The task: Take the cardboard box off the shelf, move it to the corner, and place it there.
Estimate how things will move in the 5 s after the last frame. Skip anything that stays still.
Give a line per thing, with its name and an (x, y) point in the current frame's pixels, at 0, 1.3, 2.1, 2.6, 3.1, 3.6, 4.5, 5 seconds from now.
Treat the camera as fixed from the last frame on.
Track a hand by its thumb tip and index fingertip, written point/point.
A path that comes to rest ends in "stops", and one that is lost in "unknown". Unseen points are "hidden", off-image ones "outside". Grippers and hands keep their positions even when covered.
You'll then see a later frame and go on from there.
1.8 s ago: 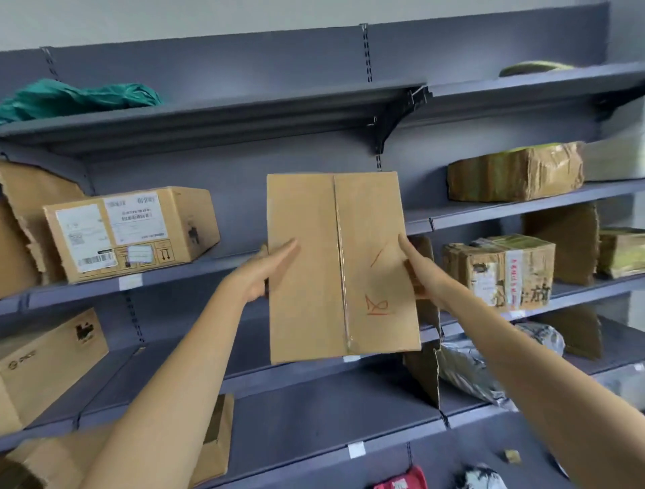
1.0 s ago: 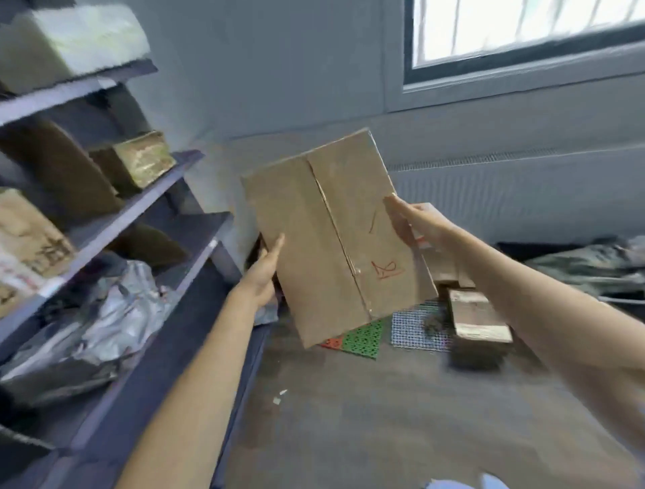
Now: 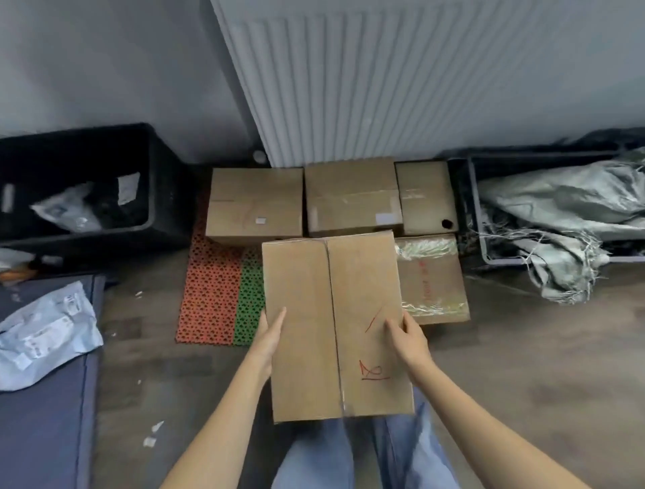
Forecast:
cardboard box with red handwritten mark: (336, 325) (358, 292) stops
left hand: (285, 302)/(261, 304) (228, 311)/(240, 299) unknown
right hand: (387, 318)/(390, 309) (304, 248)/(302, 232) unknown

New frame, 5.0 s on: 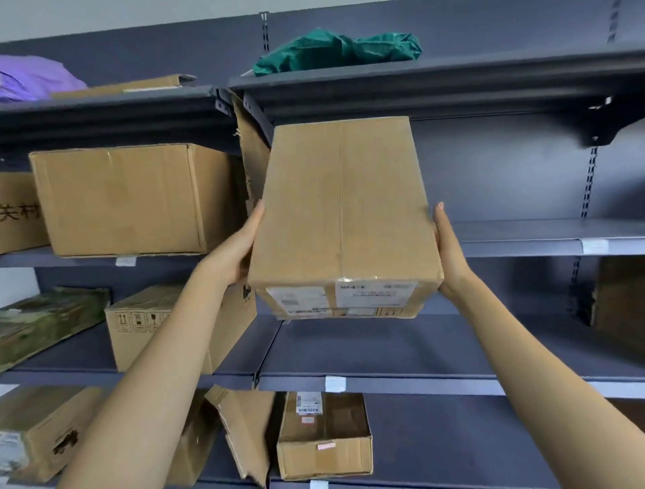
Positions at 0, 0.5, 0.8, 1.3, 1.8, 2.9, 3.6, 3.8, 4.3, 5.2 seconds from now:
cardboard box with white shipping labels: (345, 222) (485, 300) outside hidden hidden hidden hidden hidden hidden hidden
left hand: (267, 198)/(283, 219) (450, 299)/(444, 276) outside unknown
right hand: (432, 203)/(389, 215) (565, 278)/(542, 283) outside unknown

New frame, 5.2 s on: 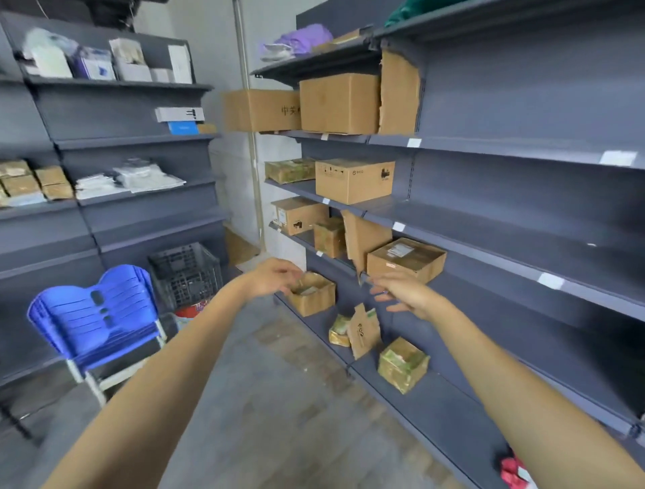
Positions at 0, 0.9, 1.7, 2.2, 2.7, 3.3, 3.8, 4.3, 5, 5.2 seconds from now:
cardboard box with printed handling symbols: (354, 179) (354, 179) (354, 179) (349, 184) (328, 188) (357, 251) outside outside hidden hidden
left hand: (290, 281)/(299, 276) (286, 207)/(290, 209) (310, 167)/(315, 172) (324, 163)/(332, 169) (306, 175)/(314, 174) (346, 212)/(359, 216) (385, 413)/(427, 454) outside unknown
right hand: (370, 277)/(366, 280) (337, 188)/(339, 190) (362, 160)/(369, 168) (358, 166)/(363, 167) (322, 186)/(330, 184) (335, 243)/(345, 248) (262, 429)/outside outside unknown

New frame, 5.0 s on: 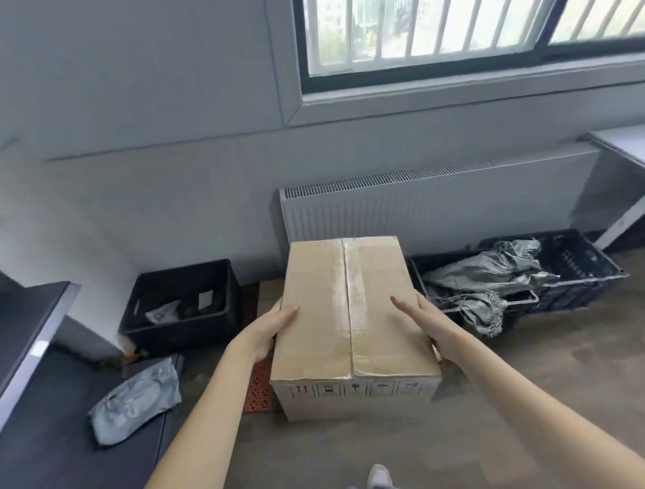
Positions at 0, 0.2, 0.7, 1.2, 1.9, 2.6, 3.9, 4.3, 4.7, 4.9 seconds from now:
cardboard box with printed handling symbols: (351, 325) (347, 294) (337, 317) (348, 326) (291, 283) (283, 266) hidden hidden hidden hidden
left hand: (300, 304)/(300, 292) (306, 289)/(304, 286) (311, 331)/(304, 340) (347, 350)/(354, 362) (291, 304)/(283, 315) (290, 305)/(288, 307) unknown
right hand: (390, 295)/(391, 289) (373, 268)/(377, 262) (347, 300)/(351, 296) (373, 327)/(393, 317) (320, 294)/(322, 287) (312, 279)/(309, 276) unknown

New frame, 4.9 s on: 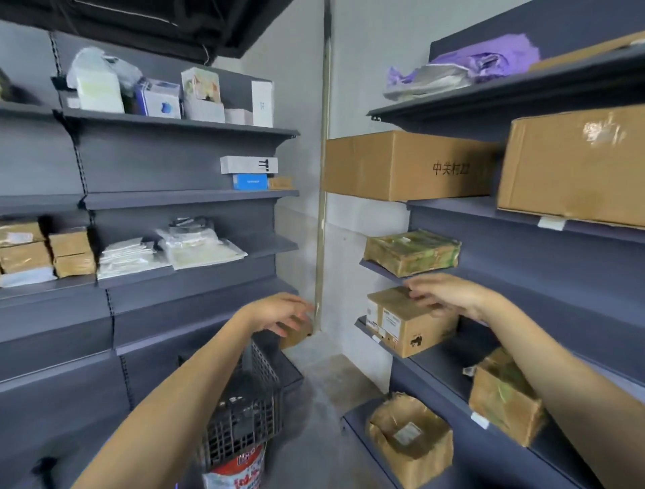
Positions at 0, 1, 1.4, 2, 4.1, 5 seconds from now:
large cardboard box with black Chinese writing: (408, 166) (373, 165) (368, 172) (369, 172) (570, 425) hidden
left hand: (308, 307)/(315, 308) (328, 162)/(324, 164) (322, 138)/(330, 145) (323, 142)/(334, 151) (465, 372)/(474, 360) unknown
right hand: (408, 282)/(400, 280) (384, 167)/(407, 156) (395, 130)/(397, 130) (394, 144)/(413, 137) outside unknown

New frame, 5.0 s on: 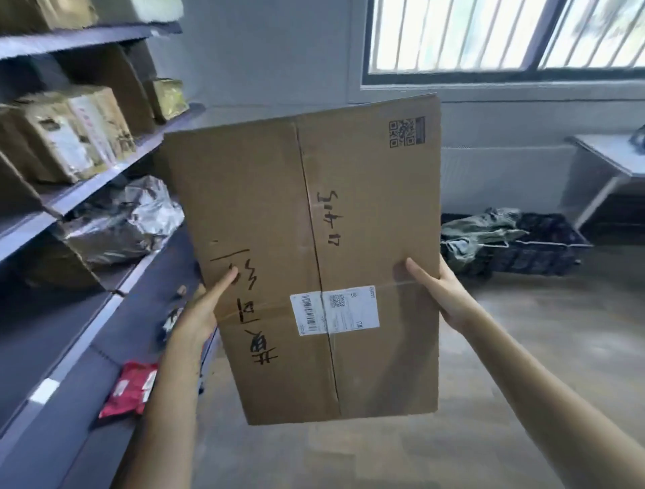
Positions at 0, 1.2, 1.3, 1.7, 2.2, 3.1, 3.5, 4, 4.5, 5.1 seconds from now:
large cardboard box with black Chinese writing: (317, 262) (400, 179) (397, 191) (391, 224) (398, 221) hidden hidden hidden hidden hidden
left hand: (237, 269)/(227, 258) (368, 173)/(360, 176) (367, 184)/(361, 187) (365, 217)/(359, 220) (375, 215)/(367, 217) (336, 155)/(327, 156) (381, 275)/(360, 289) outside unknown
right hand: (406, 262)/(408, 241) (426, 168)/(425, 172) (423, 182)/(423, 187) (416, 218)/(414, 222) (420, 217)/(426, 218) (356, 145)/(346, 148) (336, 208)/(316, 220) outside unknown

